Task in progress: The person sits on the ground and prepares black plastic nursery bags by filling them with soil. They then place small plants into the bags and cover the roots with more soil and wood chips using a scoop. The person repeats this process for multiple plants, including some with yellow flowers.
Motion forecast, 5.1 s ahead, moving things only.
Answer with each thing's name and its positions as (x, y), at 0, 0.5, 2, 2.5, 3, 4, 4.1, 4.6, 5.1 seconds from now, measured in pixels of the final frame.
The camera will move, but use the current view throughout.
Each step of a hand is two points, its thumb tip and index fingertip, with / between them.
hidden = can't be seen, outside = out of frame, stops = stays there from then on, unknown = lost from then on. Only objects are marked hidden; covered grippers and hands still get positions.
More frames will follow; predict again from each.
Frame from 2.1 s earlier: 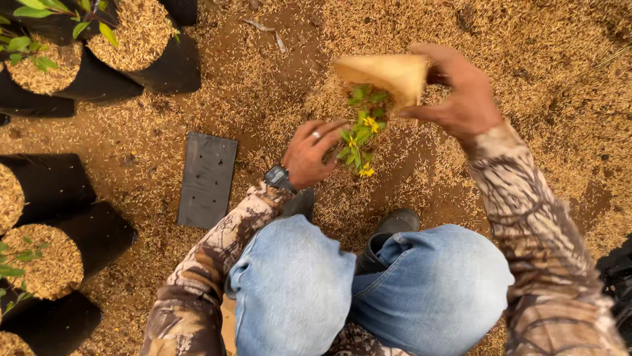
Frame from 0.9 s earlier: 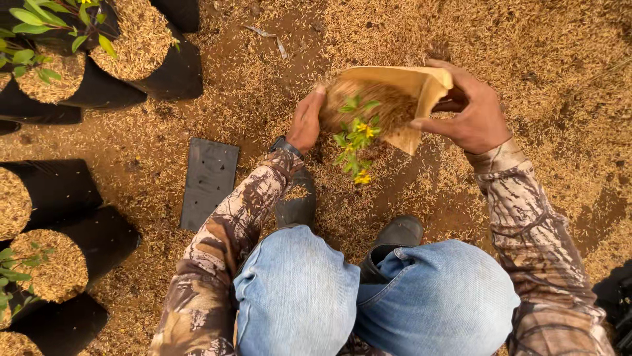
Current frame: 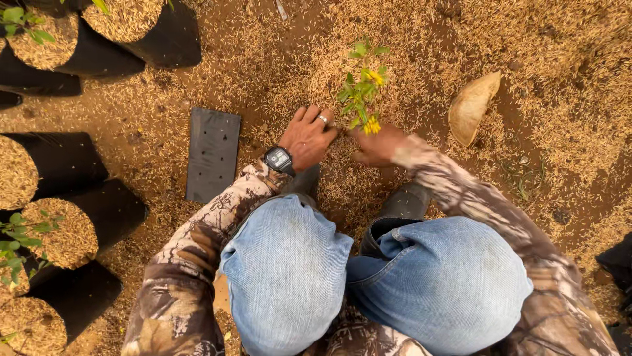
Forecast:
black nursery bag with yellow-flowered plant: (355, 99) (352, 92) (357, 105) (353, 102) (353, 98) (346, 89) (346, 95) (343, 102) (341, 96)
left hand: (330, 137)/(332, 132) (346, 137)/(352, 134) (334, 135)/(333, 123) (324, 104)/(317, 88) (331, 93)/(320, 88) (311, 94)/(298, 95) (310, 100)/(301, 110) (301, 101)/(297, 113) (313, 116)/(304, 125)
right hand: (354, 154)/(351, 134) (367, 148)/(370, 132) (377, 133)/(384, 112) (388, 93)/(392, 110) (378, 83)/(376, 87) (387, 93)/(394, 92) (388, 91)/(392, 97) (387, 91)/(390, 104) (347, 153)/(353, 135)

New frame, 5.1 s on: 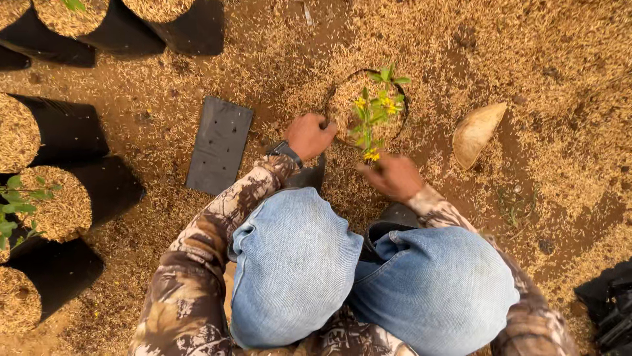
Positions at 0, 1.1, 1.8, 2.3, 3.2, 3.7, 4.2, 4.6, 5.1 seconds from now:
tan plastic scoop: (477, 133) (477, 133) (477, 133) (477, 133) (477, 133) (477, 133) (471, 130) (444, 104) (523, 133)
black nursery bag with yellow-flowered plant: (366, 109) (370, 108) (359, 106) (354, 114) (339, 103) (335, 108) (335, 102) stops
left hand: (333, 125)/(323, 132) (349, 145)/(351, 143) (347, 147)/(350, 139) (341, 160)/(346, 155) (331, 141)/(325, 136) (295, 103)/(290, 107) (276, 86)/(287, 79) (280, 72)/(297, 67) (284, 48)/(316, 54)
right hand: (363, 164)/(369, 147) (376, 153)/(384, 148) (388, 142)/(387, 132) (381, 113)/(389, 101) (367, 136)/(372, 132) (400, 99)/(401, 107) (474, 134)/(508, 127) (455, 120)/(472, 104) (523, 142)/(542, 144)

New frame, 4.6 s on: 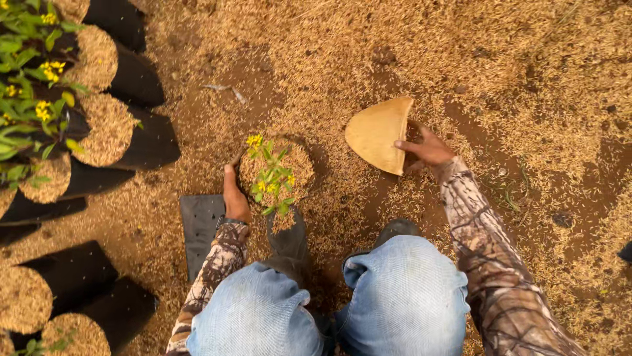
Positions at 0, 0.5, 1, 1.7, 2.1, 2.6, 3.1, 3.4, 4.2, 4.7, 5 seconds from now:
tan plastic scoop: (381, 134) (464, 134) (443, 70) (329, 160) (381, 106) (406, 106) stops
black nursery bag with yellow-flowered plant: (276, 172) (276, 172) (276, 172) (276, 172) (276, 172) (276, 172) (276, 172) (284, 171) (279, 168) (295, 168) (301, 175)
left hand: (227, 167)/(244, 153) (213, 156)/(246, 146) (267, 187)/(252, 146) (293, 197)/(287, 189) (284, 198)/(247, 170) (285, 197)/(255, 170) (268, 178)/(259, 158) (266, 176)/(262, 158) (277, 201)/(237, 174) (269, 179)/(266, 191) (275, 186)/(271, 201)
right hand: (396, 145)/(411, 121) (465, 142)/(488, 134) (445, 86)/(454, 73) (341, 173)/(346, 126) (346, 168)/(358, 123) (311, 174)/(311, 161) (300, 154)/(295, 143) (296, 147)/(297, 148) (307, 191)/(315, 138) (322, 157)/(323, 163) (330, 159)/(326, 162)

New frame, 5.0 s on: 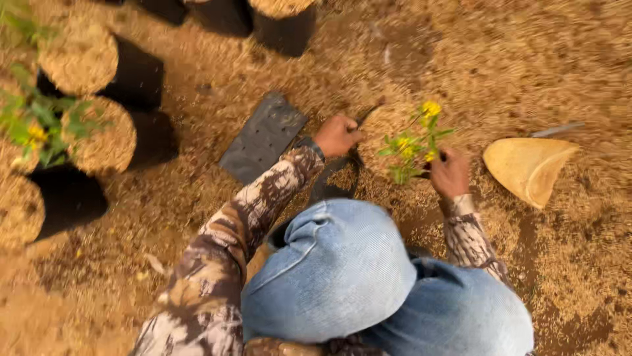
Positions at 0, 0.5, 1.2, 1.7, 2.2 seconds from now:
black nursery bag with yellow-flowered plant: (397, 143) (329, 134) (96, 214) stops
flat black perforated nursery bag: (262, 137) (262, 137) (262, 137) (262, 137) (275, 93)
left hand: (362, 135)/(349, 144) (279, 146)/(279, 163) (100, 255)/(106, 270) (183, 206)/(196, 210) (268, 116)/(268, 119)
right hand: (432, 149)/(426, 149) (424, 127)/(427, 128) (417, 150)/(423, 151) (418, 162)/(423, 162) (411, 145)/(413, 142)

